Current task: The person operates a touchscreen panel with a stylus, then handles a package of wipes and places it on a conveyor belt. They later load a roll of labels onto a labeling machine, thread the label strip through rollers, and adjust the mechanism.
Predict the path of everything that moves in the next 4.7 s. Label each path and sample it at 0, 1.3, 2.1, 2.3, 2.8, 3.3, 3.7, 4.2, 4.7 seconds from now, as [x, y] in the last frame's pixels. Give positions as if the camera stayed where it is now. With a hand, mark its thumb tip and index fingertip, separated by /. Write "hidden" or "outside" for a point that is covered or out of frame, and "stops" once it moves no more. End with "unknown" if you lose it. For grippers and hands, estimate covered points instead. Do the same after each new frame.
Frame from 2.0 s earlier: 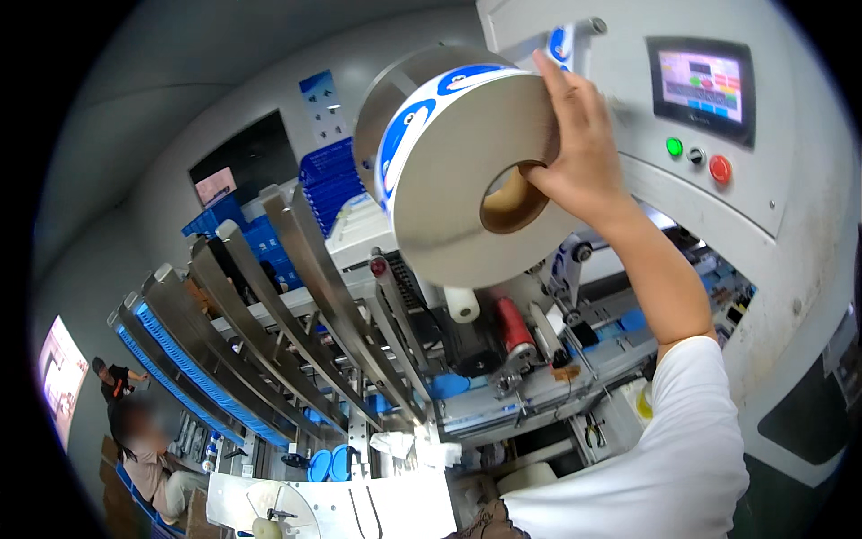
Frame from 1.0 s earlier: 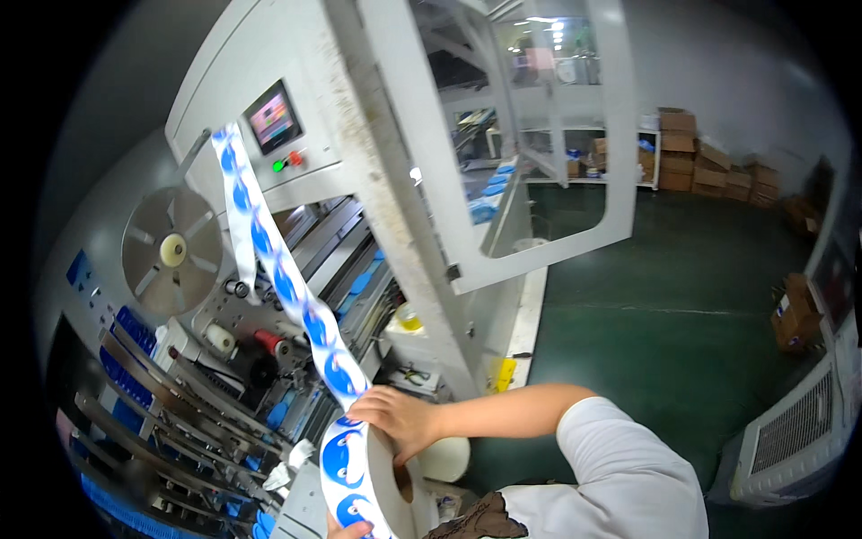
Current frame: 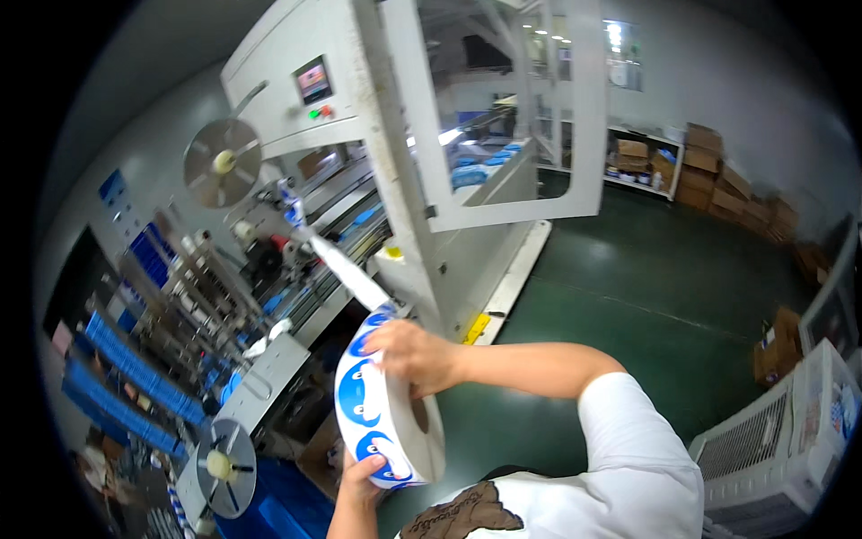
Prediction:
large roll of blue whale labels: [388, 404] [379, 459] [474, 488] [478, 481] [499, 485] [496, 484] [510, 481] [510, 489] [494, 486]
left hand: [383, 461]/[379, 413] [383, 489]/[371, 455] [463, 471]/[452, 459] [496, 485]/[461, 466] [481, 471]/[488, 463] [471, 470]/[488, 459] [512, 486]/[474, 463] [514, 499]/[478, 469] [494, 487]/[468, 460]
right hand: [409, 394]/[375, 363] [394, 426]/[395, 390] [460, 469]/[477, 447] [473, 453]/[470, 457] [491, 485]/[502, 453] [499, 495]/[510, 453] [505, 461]/[498, 446] [513, 448]/[504, 450] [549, 517]/[550, 506]

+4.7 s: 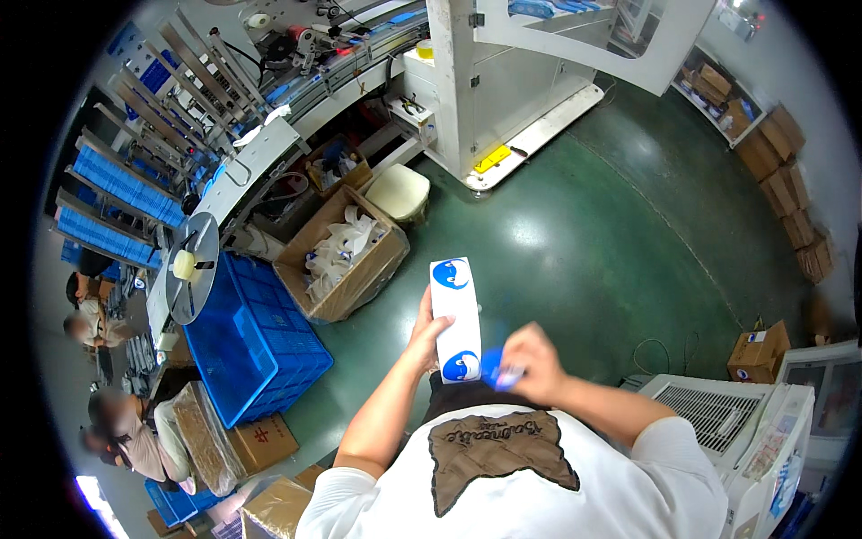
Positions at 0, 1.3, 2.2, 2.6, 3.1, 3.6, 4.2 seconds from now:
large roll of blue whale labels: [455, 321] [479, 298] [443, 299] [454, 309] [458, 372] [456, 368] [382, 316]
left hand: [454, 321]/[436, 281] [486, 327]/[453, 267] [431, 301]/[443, 285] [461, 325]/[446, 271] [478, 386]/[482, 340] [482, 373]/[475, 336] [395, 310]/[403, 291]
right hand: [501, 379]/[507, 365] [488, 264]/[478, 257] [444, 312]/[471, 266] [500, 286]/[513, 239] [503, 365]/[472, 341] [490, 364]/[492, 347] [446, 307]/[437, 302]

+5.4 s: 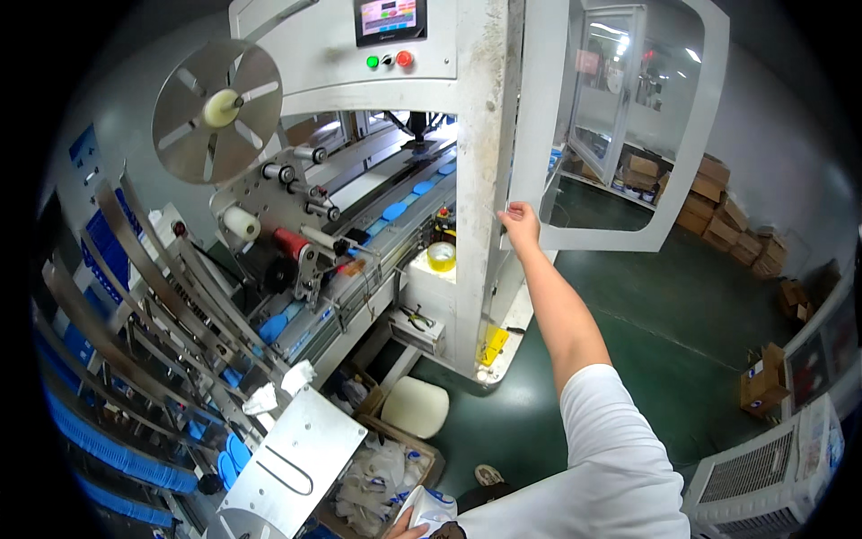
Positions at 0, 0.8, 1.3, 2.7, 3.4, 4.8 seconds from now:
large roll of blue whale labels: [427, 515] [446, 483] [610, 421] [730, 259] [694, 199] [662, 155]
small piece of clear tape: [502, 218] [510, 380] [643, 408] hidden hidden hidden
left hand: [425, 517]/[424, 505] [448, 464]/[454, 479] [613, 406]/[608, 398] [728, 258]/[721, 272] [692, 194]/[689, 203] [657, 204]/[658, 209]
right hand: [500, 213]/[513, 207] [518, 385]/[518, 380] [650, 416]/[654, 411] [744, 274]/[740, 264] [705, 204]/[704, 203] [660, 160]/[658, 152]

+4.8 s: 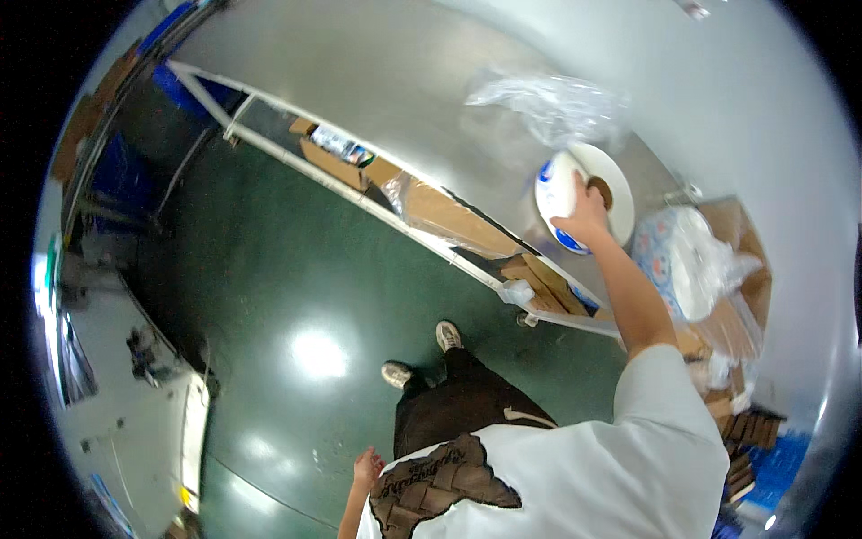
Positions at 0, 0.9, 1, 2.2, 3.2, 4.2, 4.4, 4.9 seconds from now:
small roll of light-blue and orange cartoon labels: hidden hidden hidden [503, 241] [523, 238] outside outside outside
plastic-wrapped cardboard bundle: [451, 218] [449, 192] [443, 192] [467, 199] [467, 199] hidden hidden hidden
left hand: [368, 444]/[370, 447] [440, 428]/[432, 427] [439, 428]/[431, 426] [453, 360]/[444, 349] [459, 353]/[451, 343] outside outside outside
right hand: [555, 221]/[579, 172] [483, 192]/[501, 171] [476, 186]/[494, 168] [479, 276]/[487, 262] [526, 236]/[531, 232] outside outside outside

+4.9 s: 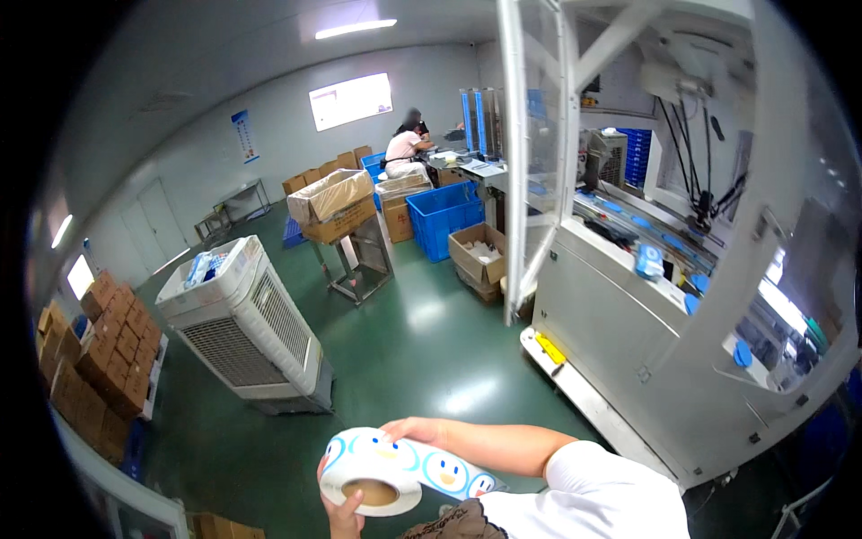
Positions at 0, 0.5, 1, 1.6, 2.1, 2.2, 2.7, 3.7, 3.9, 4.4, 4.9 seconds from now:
small roll of light-blue and orange cartoon labels: [370, 473] [368, 286] [419, 203] [505, 144] [539, 102] [544, 100] [557, 99] [548, 96] [546, 95] [533, 90] hidden
slotted metal disc with cream hub and black lever: hidden [454, 162] [454, 162] [454, 162] [454, 162] [454, 162] [454, 162] [446, 176] [443, 179] [476, 130] [555, 98]
left hand: [366, 494]/[335, 456] [359, 302]/[348, 286] [416, 221]/[414, 203] [503, 159]/[501, 138] [541, 113]/[534, 103] [546, 109]/[539, 100] [558, 103]/[553, 93] [434, 175]/[429, 181] [433, 180]/[439, 184] [456, 135]/[449, 132] [531, 100]/[535, 101]
right hand: [390, 438]/[368, 450] [393, 254]/[384, 257] [423, 213]/[420, 194] [513, 162]/[516, 144] [550, 107]/[553, 95] [555, 104]/[558, 92] [567, 100]/[575, 93] unknown

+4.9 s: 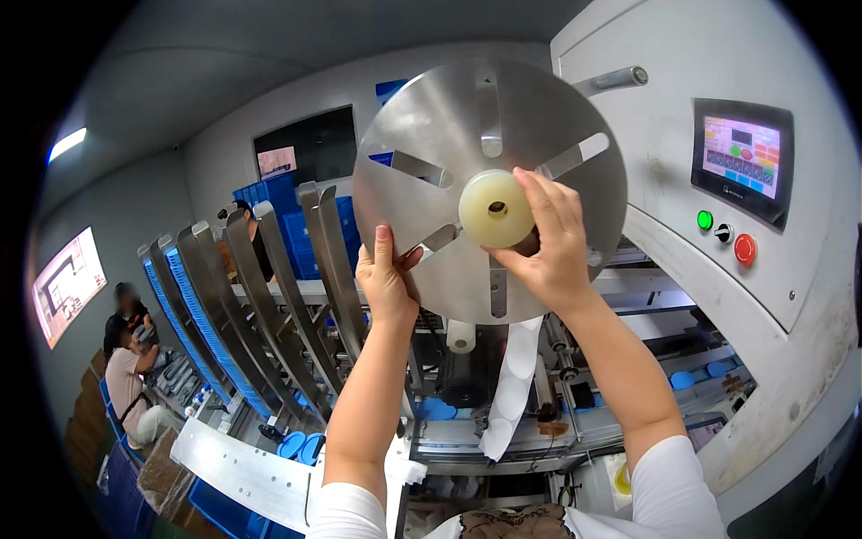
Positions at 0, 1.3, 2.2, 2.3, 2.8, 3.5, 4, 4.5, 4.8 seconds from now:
left hand: [379, 228]/[389, 227] [489, 225]/[484, 163] [497, 206]/[491, 153] [502, 210]/[491, 154] [496, 189]/[450, 115] [554, 345]/[565, 253] [424, 284]/[396, 189] [599, 296]/[593, 200] [457, 366]/[459, 270]
right hand: [496, 247]/[521, 175] [536, 229]/[561, 204] [552, 90]/[577, 79] [552, 122]/[585, 99] [566, 322]/[525, 321] [632, 154]/[599, 161] [579, 47]/[599, 51] [653, 184]/[628, 204] [639, 277]/[615, 289]

